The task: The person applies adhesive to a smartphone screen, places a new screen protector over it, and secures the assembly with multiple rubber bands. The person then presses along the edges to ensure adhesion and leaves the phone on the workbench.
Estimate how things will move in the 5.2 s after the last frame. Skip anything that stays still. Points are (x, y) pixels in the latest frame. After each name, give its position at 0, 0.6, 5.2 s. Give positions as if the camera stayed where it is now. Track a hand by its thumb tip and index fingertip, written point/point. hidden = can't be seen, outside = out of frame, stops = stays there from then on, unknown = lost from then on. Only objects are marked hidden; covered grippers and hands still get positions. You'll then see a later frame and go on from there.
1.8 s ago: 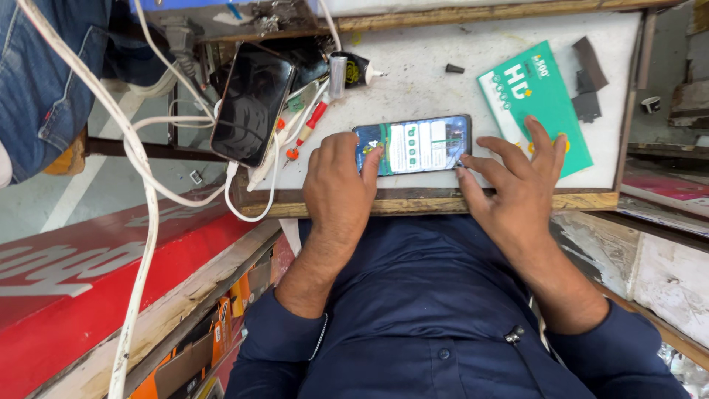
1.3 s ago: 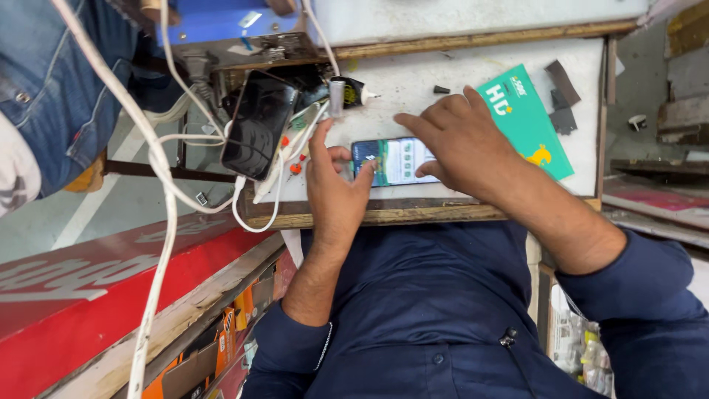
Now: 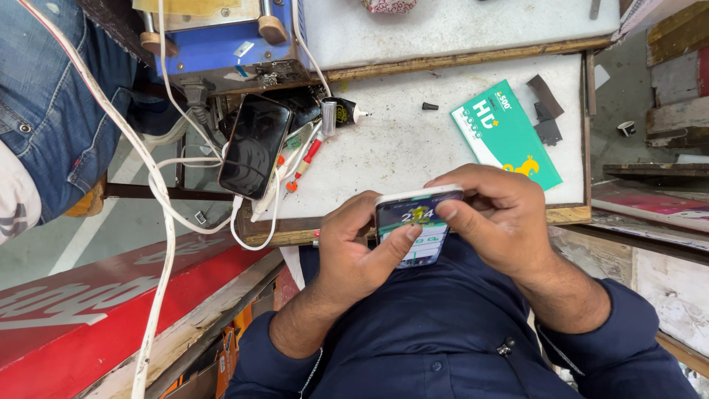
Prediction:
smartphone with printed screen protector: (414, 227) (388, 211) (371, 219)
left hand: (416, 229)/(406, 213) (383, 224)/(350, 207) (372, 217)/(363, 215)
right hand: (445, 208)/(436, 187) (409, 214)/(411, 188) unknown

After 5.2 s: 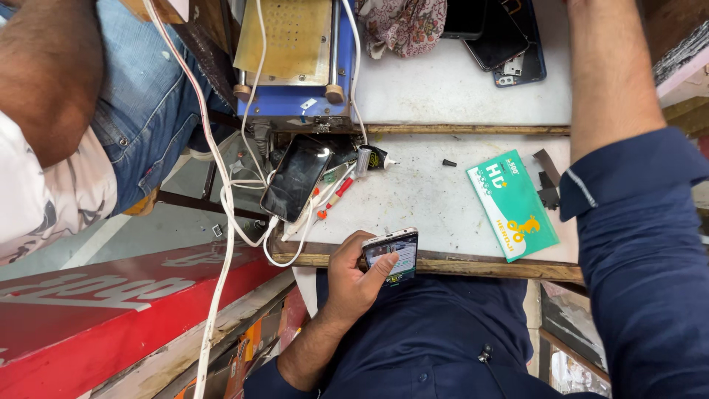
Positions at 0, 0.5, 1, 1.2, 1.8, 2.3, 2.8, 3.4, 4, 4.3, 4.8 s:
smartphone with printed screen protector: (392, 257) (391, 253) (395, 258) (389, 263) (364, 271) (378, 260) (386, 258) (334, 283) (324, 187) (359, 193) (442, 264)
bunch of colorful rubber bands: hidden hidden hidden (444, 165) (418, 203) stops
pink rubber band: hidden hidden hidden hidden hidden (444, 213) (431, 224) (454, 213) (362, 239) (393, 215) (456, 259)
left hand: (394, 255)/(386, 252) (392, 252)/(383, 248) (396, 257)/(387, 252) (390, 261)/(382, 257) (362, 268)/(359, 261) (372, 250)/(371, 234) (383, 242)/(384, 223) (327, 274)/(333, 254) (300, 181)/(293, 152) (330, 192)/(326, 162) (437, 266)/(439, 252)

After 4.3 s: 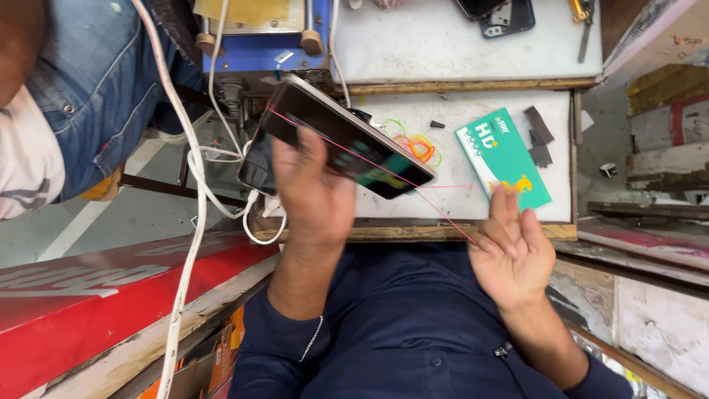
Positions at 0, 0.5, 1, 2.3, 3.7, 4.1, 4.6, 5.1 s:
smartphone with printed screen protector: (346, 139) (438, 214) (387, 164) (385, 190) (389, 244) (334, 137) (408, 194) (434, 201)
pink rubber band: (382, 170) (454, 208) (389, 166) (381, 190) (382, 241) (329, 143) (402, 183) (424, 205)
orange rubber band: hidden hidden hidden hidden (419, 209) (358, 154) (434, 218) (442, 230)
left hand: (313, 137)/(306, 106) (432, 221)/(435, 203) (372, 158)/(366, 134) (291, 175)/(332, 164) (393, 235)/(404, 209) (331, 119)/(321, 95) (420, 190)/(413, 172) (431, 210)/(430, 188)
right hand: (537, 211)/(501, 202) (571, 216)/(466, 202) (470, 208)/(463, 197) (432, 209)/(417, 194) (431, 194)/(425, 201) (424, 270)/(423, 248) (520, 183)/(442, 176) (467, 185)/(446, 184)

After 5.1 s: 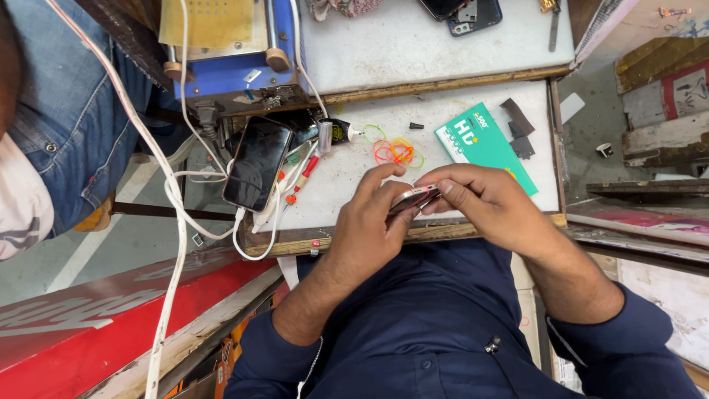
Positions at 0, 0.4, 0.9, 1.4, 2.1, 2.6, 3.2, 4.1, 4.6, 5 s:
smartphone with printed screen protector: (414, 202) (422, 231) (401, 213) (403, 156) (314, 203) (324, 200) (344, 202) (375, 210) (378, 209) (298, 150)
pink rubber band: (403, 207) (422, 223) (397, 214) (403, 154) (312, 208) (322, 204) (344, 203) (375, 214) (379, 212) (296, 156)
orange rubber band: (424, 231) (431, 241) (410, 226) (401, 174) (303, 218) (312, 214) (329, 210) (359, 213) (361, 214) (288, 173)
orange rubber band: hidden hidden hidden hidden hidden hidden hidden (401, 173) (418, 189) (345, 171)
left hand: (413, 211)/(409, 189) (431, 236)/(427, 209) (409, 208)/(398, 175) (361, 197)/(348, 178) (290, 182)/(296, 167) (315, 187)/(299, 163) (340, 190)/(326, 164) (376, 202)/(370, 171) (379, 193)/(369, 164) (281, 143)/(251, 115)
right hand: (444, 183)/(425, 184) (479, 181)/(453, 191) (432, 175)/(425, 169) (454, 152)/(441, 145) (425, 177)/(406, 177) (390, 160)/(389, 150) (413, 149)/(413, 137) (414, 168)/(413, 171) (455, 210)/(417, 188) (500, 216)/(481, 233)

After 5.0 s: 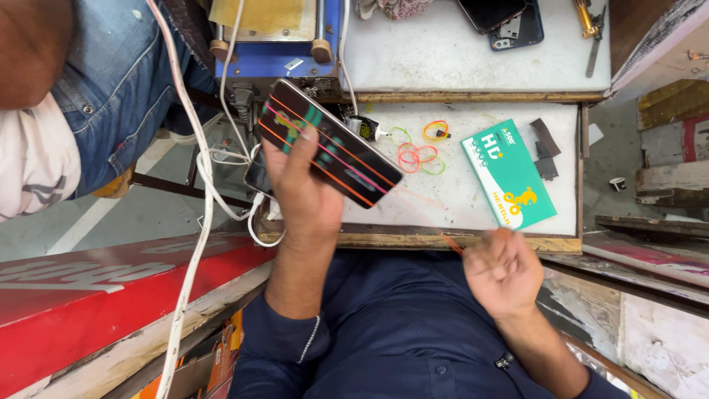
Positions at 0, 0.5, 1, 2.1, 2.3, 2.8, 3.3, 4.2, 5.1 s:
smartphone with printed screen protector: (329, 143) (445, 221) (448, 260) (427, 178) (428, 178) (343, 200) (382, 212) (410, 214) (420, 210)
pink rubber band: (327, 149) (386, 206) (445, 264) (427, 182) (428, 182) (340, 204) (374, 199) hidden hidden
orange rubber band: (317, 165) (371, 210) (425, 254) (424, 197) (425, 197) (329, 210) hidden hidden hidden
orange rubber band: (371, 170) (456, 218) (459, 269) (427, 161) (429, 161) (352, 196) (395, 216) (413, 228) (418, 208)
left hand: (314, 135)/(288, 103) (443, 233)/(444, 212) (456, 260)/(454, 228) (389, 219)/(373, 196) (386, 214)/(371, 200) (320, 178)/(322, 163) (385, 201)/(375, 196) (415, 212)/(403, 193) (380, 207)/(381, 186)
right hand: (518, 234)/(497, 249) (480, 208)/(455, 202) (504, 198)/(477, 211) (472, 179)/(465, 162) (473, 179)/(466, 162) (436, 219)/(434, 187) outside (420, 199)/(420, 191) (444, 212)/(443, 200)

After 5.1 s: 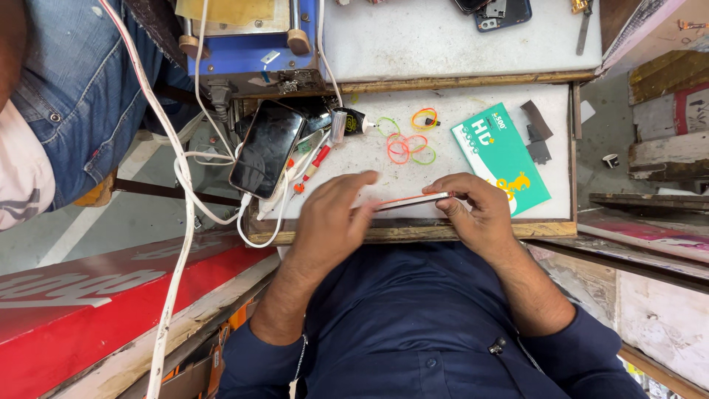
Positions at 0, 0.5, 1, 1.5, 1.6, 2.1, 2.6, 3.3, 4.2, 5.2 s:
smartphone with printed screen protector: (412, 201) (333, 184) (334, 199) (359, 198) (358, 199) (360, 197) (395, 233) (419, 179) (420, 201) (405, 203)
pink rubber band: hidden (332, 184) (332, 199) (354, 198) (354, 199) (357, 198) (387, 228) hidden hidden (403, 199)
orange rubber band: hidden (315, 180) (317, 198) (340, 196) (340, 197) (343, 195) (376, 219) hidden hidden (389, 191)
orange rubber band: (410, 198) (350, 184) (352, 200) (373, 200) (372, 201) (375, 200) (400, 245) hidden hidden (415, 215)
orange rubber band: (415, 143) (415, 143) (415, 143) (415, 143) (415, 143) (412, 144) (425, 199) (443, 193) (418, 175) (420, 178)
green rubber band: (423, 154) (423, 154) (421, 156) hidden hidden hidden (441, 148) (441, 148) (441, 148) hidden
left hand: (371, 201)/(370, 179) (334, 184)/(328, 169) (333, 188)/(331, 167) (360, 188)/(358, 165) (359, 188)/(358, 165) (361, 184)/(360, 161) (394, 223)/(411, 197) (397, 195)/(394, 176) (410, 182)/(411, 164) (410, 201)/(417, 180)
right hand: (436, 201)/(436, 188) (442, 162)/(442, 151) (422, 162)/(426, 159) (427, 158)/(430, 147) (417, 160)/(421, 148) (415, 154)/(419, 147) (419, 193)/(418, 195) (511, 141)/(467, 130) (431, 213)/(425, 188) (457, 169)/(441, 156)

